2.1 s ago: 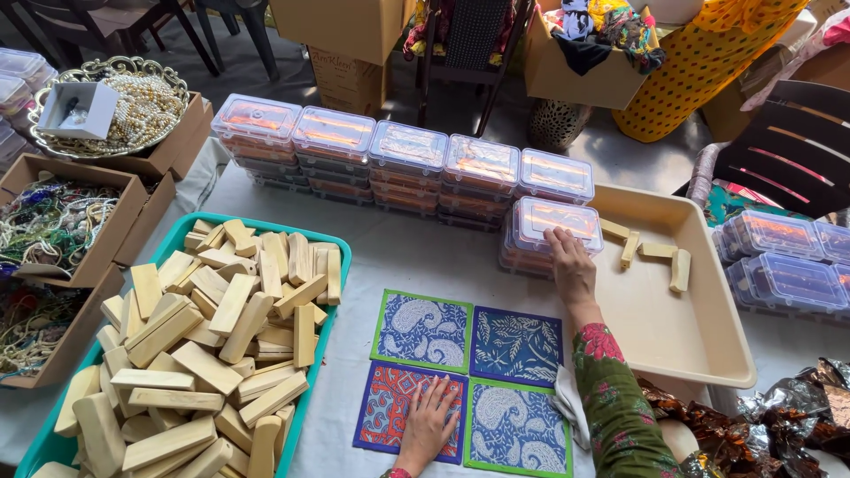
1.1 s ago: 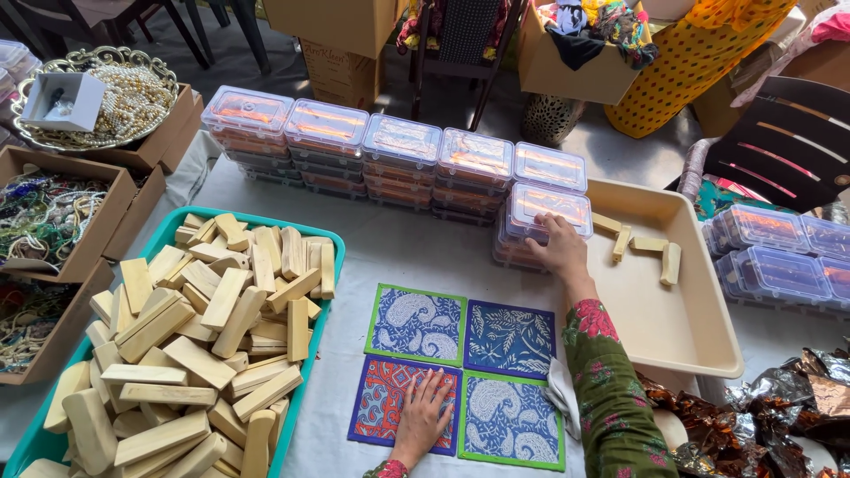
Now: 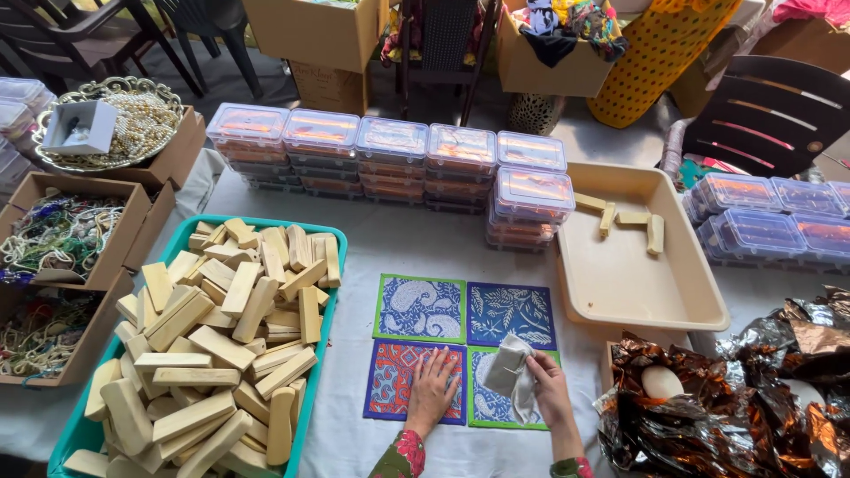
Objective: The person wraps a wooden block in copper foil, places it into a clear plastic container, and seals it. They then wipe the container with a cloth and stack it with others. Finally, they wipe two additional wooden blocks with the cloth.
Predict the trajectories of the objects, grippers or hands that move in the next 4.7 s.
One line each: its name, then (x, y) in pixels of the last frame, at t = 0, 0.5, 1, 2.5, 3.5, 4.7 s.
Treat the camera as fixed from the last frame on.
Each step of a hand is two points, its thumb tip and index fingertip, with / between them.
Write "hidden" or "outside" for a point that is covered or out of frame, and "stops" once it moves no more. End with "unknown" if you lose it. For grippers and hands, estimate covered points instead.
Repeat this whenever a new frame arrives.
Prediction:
white cloth: (510, 372) (473, 379) (456, 372) (462, 376) (466, 377) (470, 376)
pale wooden block: (607, 218) (607, 218) (607, 218) (607, 218) (613, 207) (592, 276)
pale wooden block: (655, 234) (655, 234) (655, 234) (655, 234) (601, 222) (577, 285)
left hand: (458, 378)/(454, 357) (439, 355)/(453, 369) (439, 386)/(430, 368) (467, 374)/(460, 351) (466, 379)/(463, 359) (474, 366)/(467, 350)
right hand: (529, 360)/(525, 352) (495, 365)/(484, 353) (473, 367)/(491, 342) (634, 281)/(649, 264) (590, 234)/(602, 224) (583, 272)/(586, 263)

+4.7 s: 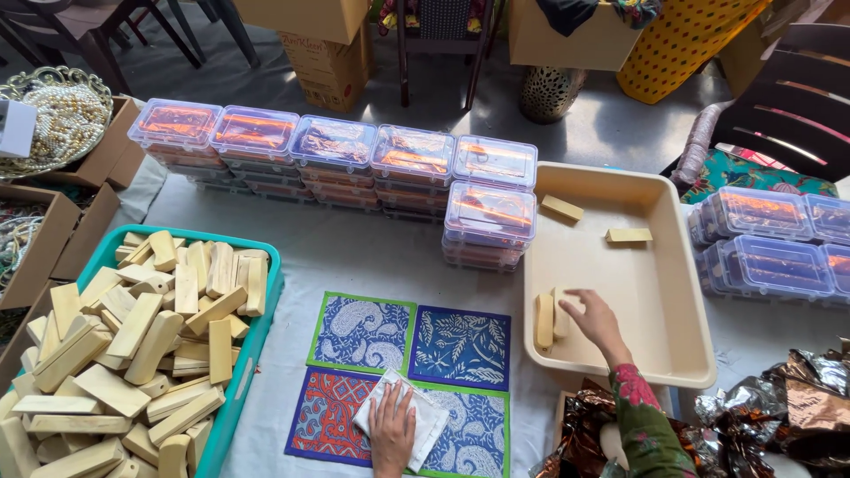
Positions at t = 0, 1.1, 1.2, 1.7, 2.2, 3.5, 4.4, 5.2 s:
white cloth: (405, 418) (399, 424) (399, 424) (325, 409) (355, 386) (417, 417) (402, 444) (418, 398)
pale wooden block: (560, 313) (489, 420) (460, 449) (407, 399) (391, 435) (403, 470) (373, 419) (399, 450)
pale wooden block: (545, 320) (469, 426) (445, 457) (380, 422) (381, 422) (367, 413) stops
left hand: (412, 407)/(409, 386) (380, 412)/(359, 383) (379, 415)/(354, 382) (328, 402)/(328, 388) (373, 424)/(378, 390) (404, 454)/(413, 444) (376, 433)/(362, 386) (403, 475)/(386, 427)
right hand: (553, 305)/(562, 292) (491, 415)/(491, 394) (464, 438)/(470, 413) (393, 424)/(407, 390) (437, 422)/(427, 394) (442, 415)/(437, 398) (415, 419)/(409, 405) (438, 404)/(418, 393)

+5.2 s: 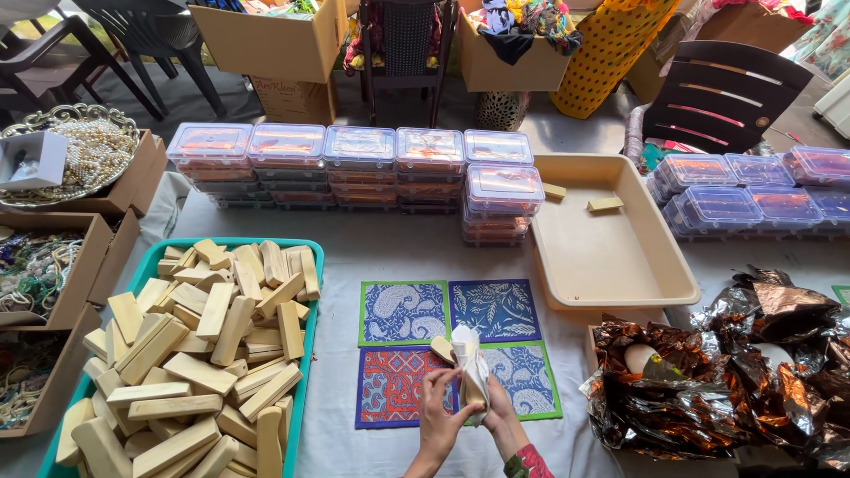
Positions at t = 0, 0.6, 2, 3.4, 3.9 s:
white cloth: (469, 356) (475, 385) (483, 358) (489, 349) (471, 373)
pale wooden block: (471, 390) (454, 376) (478, 386) (485, 389) (445, 362)
left hand: (481, 409)/(458, 372) (443, 377)/(438, 358) (483, 414)/(455, 359) (482, 409)/(470, 374) (446, 382)/(429, 342)
right hand: (484, 362)/(463, 357) (483, 366)/(472, 364) (494, 360)/(474, 350) (502, 355)/(490, 344) (475, 364)/(466, 362)

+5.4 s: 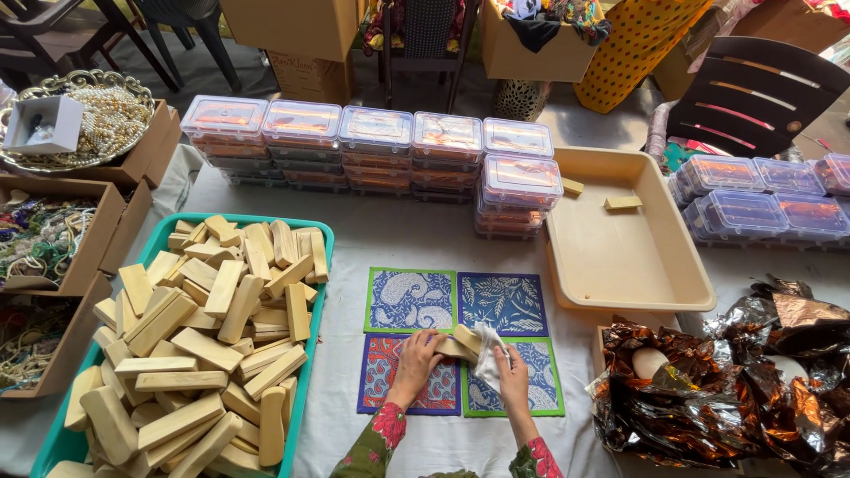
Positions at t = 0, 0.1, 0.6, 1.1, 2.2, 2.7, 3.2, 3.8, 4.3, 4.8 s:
white cloth: (489, 355) (494, 357) (493, 352) (484, 342) (500, 348) (476, 343) (469, 376) (500, 344) (481, 341) (476, 364)
pale wooden block: (452, 348) (453, 351) (453, 350) (479, 378) (495, 395) (478, 365) (450, 354) (478, 366) (480, 367) (456, 361)
left hand: (441, 357)/(444, 336) (439, 364)/(438, 342) (436, 361)/(438, 355) (478, 396)/(477, 370) (483, 401)/(488, 387) (480, 396)/(469, 345) (474, 389)/(435, 327) (465, 374)/(464, 361) (487, 398)/(478, 359) (462, 375)/(453, 339)
right hand: (498, 348)/(493, 345) (504, 349)/(498, 344) (513, 353)/(497, 344) (497, 344)/(482, 337) (517, 344)/(502, 345) (489, 358)/(474, 350) (468, 368)/(460, 352) (506, 346)/(501, 340) (494, 353)/(481, 345) (483, 355)/(473, 353)

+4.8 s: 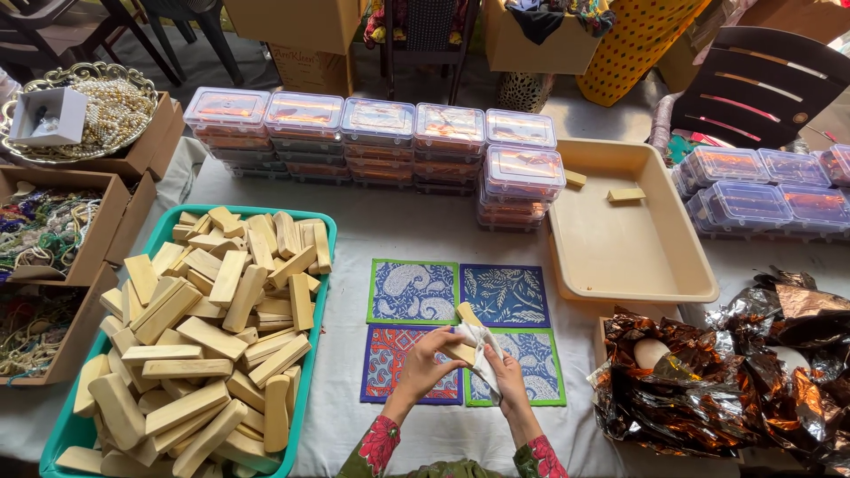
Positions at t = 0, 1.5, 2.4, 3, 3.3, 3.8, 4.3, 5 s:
white cloth: (481, 356) (495, 344) (494, 332) (497, 356) (514, 351) (505, 334) (481, 349) (502, 338)
pale wooden block: (469, 317) (469, 317) (477, 346) (483, 363) (495, 365) (499, 364) (476, 331) (490, 351)
pale wooden block: (461, 352) (480, 362) (456, 347) (458, 339) stops
left hand: (466, 366)/(457, 330) (467, 376)/(464, 356) (444, 361)/(440, 353) (481, 374)/(480, 349) (487, 377)/(483, 359) (492, 398)/(492, 376) (469, 359)/(451, 336) (487, 366)/(480, 344)
right hand: (488, 347)/(478, 345) (511, 339)/(501, 335) (500, 330)/(510, 307) (501, 343)/(496, 344) (530, 344)/(513, 338) (521, 340)/(500, 336) (485, 349)/(479, 336) (519, 341)/(499, 338)

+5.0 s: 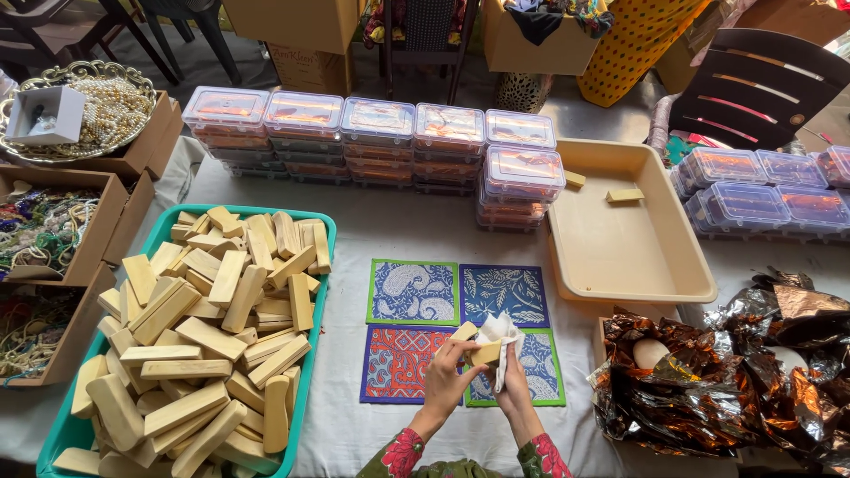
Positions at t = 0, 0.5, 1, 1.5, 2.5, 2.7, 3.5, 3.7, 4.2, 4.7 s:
white cloth: (499, 340) (474, 360) (495, 357) (492, 337) (490, 369) (505, 356) (563, 334) stops
pale wooden block: (487, 353) (470, 338) (439, 336) (449, 343) (449, 343) (449, 343) (453, 351) (452, 346) (462, 354) (460, 341)
pale wooden block: (464, 333) (471, 337) (478, 340) (486, 373) (465, 354) (463, 355) (418, 365) (414, 369) (427, 373) (453, 352)
left hand: (485, 368)/(478, 346) (473, 370)/(460, 334) (443, 354)/(441, 335) (489, 390)/(484, 363) (477, 364)/(469, 351) (469, 363)/(466, 353) (425, 354)/(424, 350) (416, 357)/(418, 354) (433, 360)/(426, 355) (441, 342)/(429, 330)
right hand: (516, 343)/(496, 340) (484, 354)/(472, 348) (495, 355)/(492, 349) (501, 334)/(493, 325) (502, 354)/(488, 354) (526, 345)/(519, 346) (451, 366)/(467, 340) (455, 362)/(463, 343) (460, 373)/(469, 341) (468, 364)/(469, 337)

